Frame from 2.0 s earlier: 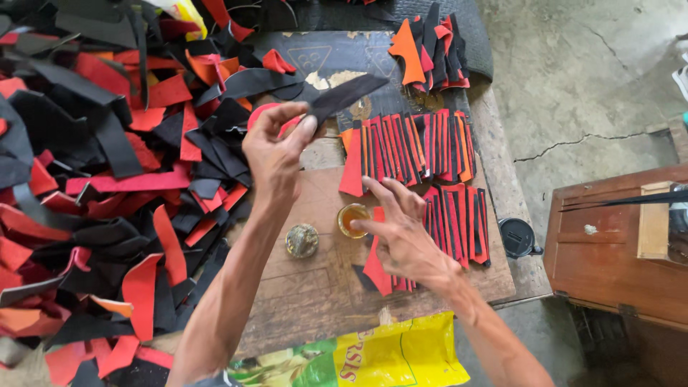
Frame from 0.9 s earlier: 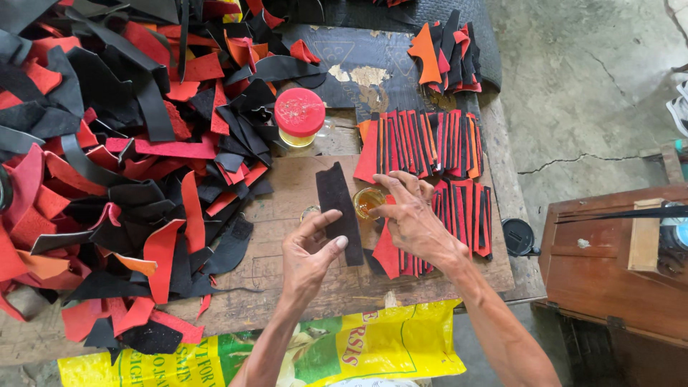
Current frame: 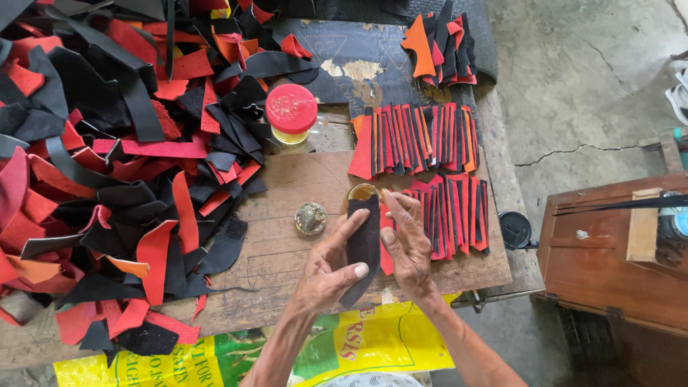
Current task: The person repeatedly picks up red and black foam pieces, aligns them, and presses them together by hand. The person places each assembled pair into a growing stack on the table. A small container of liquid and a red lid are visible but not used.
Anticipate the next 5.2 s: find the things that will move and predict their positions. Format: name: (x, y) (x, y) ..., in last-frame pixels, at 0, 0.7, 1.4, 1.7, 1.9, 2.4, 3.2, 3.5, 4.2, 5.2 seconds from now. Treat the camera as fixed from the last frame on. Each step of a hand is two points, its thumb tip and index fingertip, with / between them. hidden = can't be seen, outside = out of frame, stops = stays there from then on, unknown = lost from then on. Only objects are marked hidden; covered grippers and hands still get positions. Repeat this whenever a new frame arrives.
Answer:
black foam strip: (362, 247) (360, 244) (355, 231) (355, 231) (351, 228) (344, 213) (349, 206) (347, 205) (330, 201) (343, 201)
left hand: (367, 271)/(366, 213) (366, 265)/(362, 208) (363, 255)/(356, 198) (366, 252)/(355, 196) (363, 248)/(350, 194) (362, 238)/(352, 208) (367, 241)/(354, 195) (367, 243)/(351, 190) (350, 236)/(331, 190) (362, 239)/(346, 188)
right hand: (383, 231)/(387, 195) (386, 247)/(381, 216) (377, 261)/(375, 227) (379, 256)/(379, 226) (379, 258)/(376, 234) (397, 243)/(391, 217) (381, 255)/(375, 222) (377, 258)/(374, 228) (393, 218)/(375, 207) (382, 233)/(362, 212)

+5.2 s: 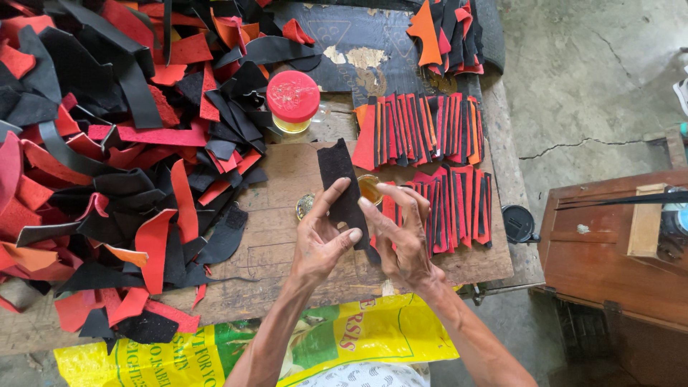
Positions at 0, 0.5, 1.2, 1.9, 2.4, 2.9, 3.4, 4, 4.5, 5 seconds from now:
black foam strip: (343, 193) (337, 189) (347, 199) (367, 217) (338, 150) (361, 130) stops
jar with red lid: (292, 101) (292, 101) (292, 101) (292, 101) (292, 101) (292, 101) (292, 101) (292, 101) (308, 94) (304, 101)
left hand: (362, 232)/(346, 180) (356, 228)/(338, 178) (355, 243)/(349, 188) (365, 265)/(369, 208) (355, 187)/(348, 150) (366, 159)/(368, 124) (368, 164)/(365, 127) (352, 127)/(347, 99) (319, 115)/(322, 51) (298, 123)/(324, 71)
right hand: (382, 226)/(363, 205) (383, 237)/(365, 221) (385, 228)/(365, 211) (386, 207)/(393, 162) (426, 238)/(411, 220) (436, 230)/(428, 210) (424, 222)/(423, 197) (369, 215)/(397, 152) (366, 223)/(393, 161) (362, 224)/(396, 158)

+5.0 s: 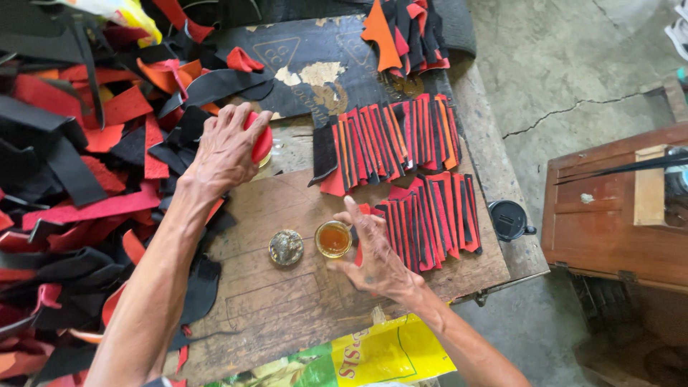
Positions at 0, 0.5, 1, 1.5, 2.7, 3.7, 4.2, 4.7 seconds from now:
orange foam piece: (381, 35) (381, 35) (388, 40) (365, 19) (227, 310) (290, 336) (304, 351) (303, 352)
left hand: (252, 167)/(268, 110) (394, 87)/(388, 81) (386, 77)/(390, 72) (350, 29)/outside (226, 309)/(213, 275) (295, 341)/(291, 281) (308, 355)/(308, 285) (309, 355)/(309, 285)
right hand: (331, 267)/(352, 198) (402, 237)/(420, 206) (403, 231)/(422, 200) (407, 233)/(424, 205) (359, 264)/(335, 262) (328, 297)/(316, 283) (329, 306)/(322, 277) (328, 314)/(324, 278)

